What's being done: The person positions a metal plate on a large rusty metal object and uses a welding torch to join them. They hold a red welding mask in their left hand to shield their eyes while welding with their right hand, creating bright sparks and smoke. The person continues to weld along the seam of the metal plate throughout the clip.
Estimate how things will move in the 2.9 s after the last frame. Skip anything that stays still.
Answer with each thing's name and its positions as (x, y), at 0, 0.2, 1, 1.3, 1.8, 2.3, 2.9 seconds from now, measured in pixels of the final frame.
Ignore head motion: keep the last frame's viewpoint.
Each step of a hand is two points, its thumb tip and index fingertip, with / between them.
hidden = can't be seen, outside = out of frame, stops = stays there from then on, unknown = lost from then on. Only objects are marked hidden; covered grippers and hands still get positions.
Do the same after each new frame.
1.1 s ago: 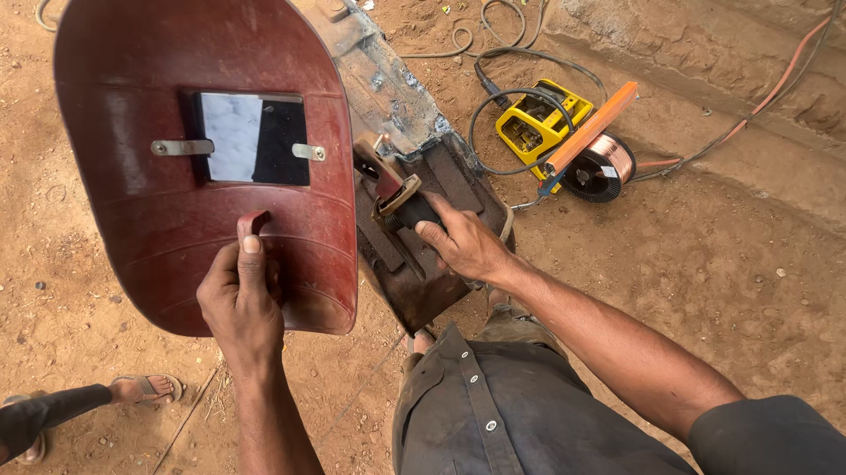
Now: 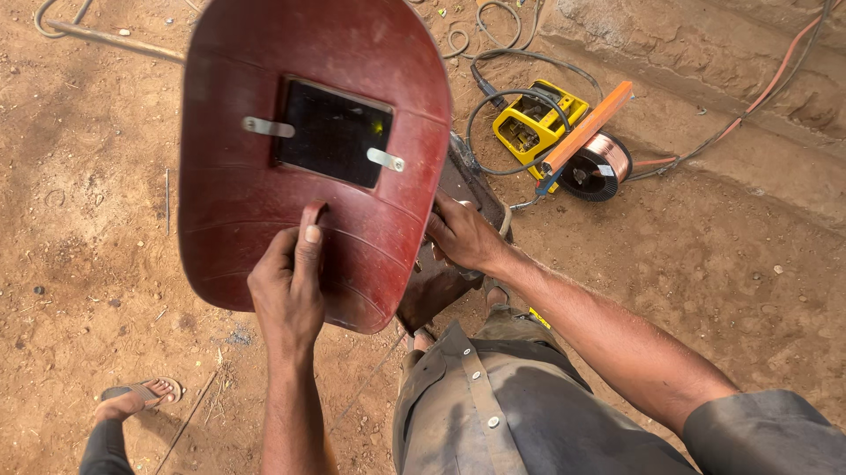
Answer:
red welding mask: (312, 156) (228, 149) (339, 156) (332, 153) (180, 149) (297, 148) (318, 155)
welding torch (electrode holder): (397, 192) (398, 192) hidden hidden (395, 192) (425, 211) hidden
left hand: (310, 230)/(320, 240) (266, 226)/(291, 242) (332, 222)/(334, 230) (325, 221)/(328, 231) (231, 221)/(265, 237) (297, 224)/(306, 232) (312, 227)/(319, 240)
right hand: (422, 214)/(416, 208) (415, 221)/(416, 185) (429, 219)/(427, 239) (423, 213)/(424, 222) (419, 226)/(417, 195) (418, 224)/(417, 197) (425, 214)/(416, 203)

